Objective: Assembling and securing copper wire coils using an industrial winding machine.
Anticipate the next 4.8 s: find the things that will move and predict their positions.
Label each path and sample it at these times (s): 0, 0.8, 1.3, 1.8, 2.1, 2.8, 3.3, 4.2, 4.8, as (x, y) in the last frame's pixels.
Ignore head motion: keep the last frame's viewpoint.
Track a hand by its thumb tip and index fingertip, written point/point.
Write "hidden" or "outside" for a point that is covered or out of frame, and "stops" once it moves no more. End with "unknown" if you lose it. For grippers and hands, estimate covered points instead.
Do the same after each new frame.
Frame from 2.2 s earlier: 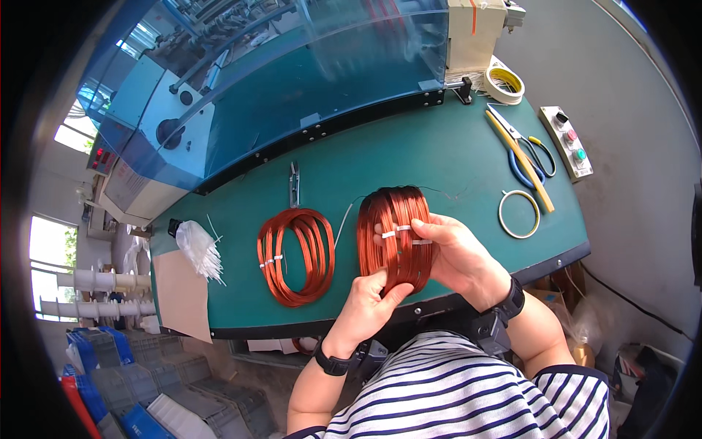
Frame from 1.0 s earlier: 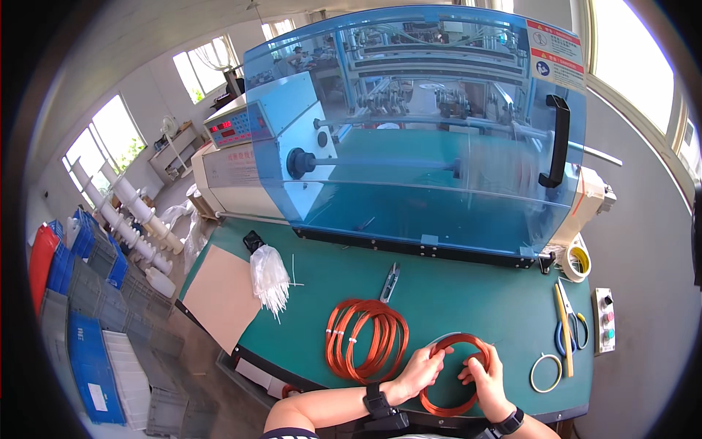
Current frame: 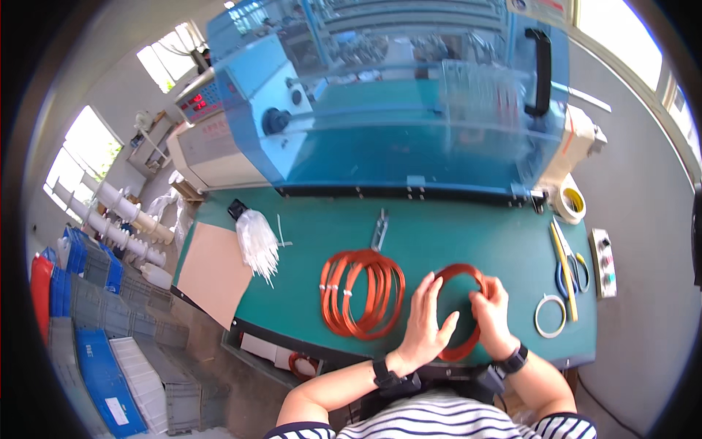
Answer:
bundle of copper wire coils: (456, 312) (436, 301) (434, 299) (448, 300) (460, 305) (456, 299) (463, 298) (417, 292) (412, 291)
left hand: (454, 314)/(442, 284) (431, 350)/(439, 327) (433, 328)/(438, 318) (451, 336)/(454, 335) (455, 339)/(457, 346) (453, 320)/(460, 328) (454, 332)/(456, 341) (395, 236)/(400, 226) (410, 303)/(400, 313)
right hand: (470, 290)/(472, 284) (468, 262)/(436, 271) (465, 267)/(433, 269) (461, 263)/(443, 264) (475, 248)/(458, 257) (475, 264)/(462, 258) (463, 270)/(469, 256) (430, 252)/(423, 247) (425, 254)/(425, 253)

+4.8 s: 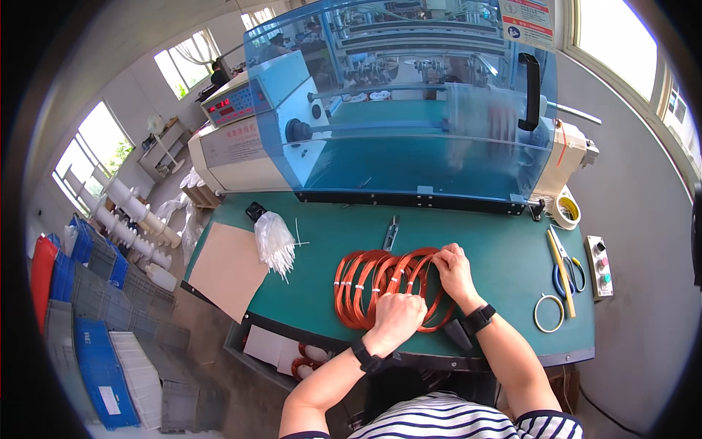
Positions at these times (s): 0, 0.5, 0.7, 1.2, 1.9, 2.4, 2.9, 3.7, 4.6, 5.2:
blue transparent machine cover: (406, 108) (406, 108) (406, 108) (406, 108) (406, 108) (406, 108) (406, 108) (433, 70) (334, 27) (334, 27)
flat yellow stick: (563, 273) (563, 273) (563, 273) (563, 273) (563, 273) (563, 273) (563, 273) (563, 273) (530, 122) (526, 146)
thin white wire sleeve: hidden hidden hidden hidden hidden hidden hidden (514, 66) (478, 89) (460, 83)
left hand: (421, 298)/(412, 308) outside unknown
right hand: (435, 258)/(435, 257) (445, 249)/(442, 243) (449, 247)/(445, 242) (447, 254)/(444, 247) (510, 271)/(510, 261) (585, 281)/(585, 277) (585, 274)/(598, 261) (578, 275)/(583, 272) (522, 145)/(528, 144) (521, 165)/(526, 156)

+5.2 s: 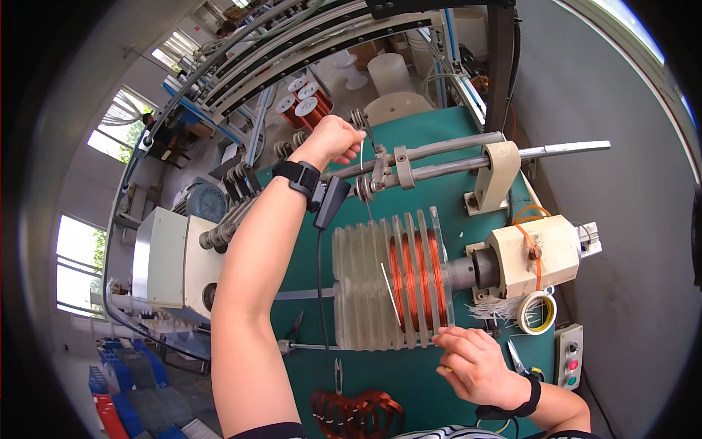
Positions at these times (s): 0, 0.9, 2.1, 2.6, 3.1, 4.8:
blue transparent machine cover: (137, 324) (137, 324) (137, 324) (171, 328) (173, 296) (307, 353)
flat yellow stick: (443, 369) (514, 334) (363, 89) (348, 54) (620, 352) (466, 409)
thin white wire sleeve: (362, 154) (360, 95) (356, 72) (357, 34) hidden hidden
left hand: (368, 138)/(361, 149) (348, 95)/(343, 102) (187, 365)/(176, 345) (182, 383)/(179, 371) (258, 402)/(263, 377) outside
right hand: (442, 370)/(449, 363) (550, 330)/(541, 330) (389, 70)/(388, 77) (359, 51)/(362, 46) (651, 335)/(640, 337) (477, 396)/(488, 384)

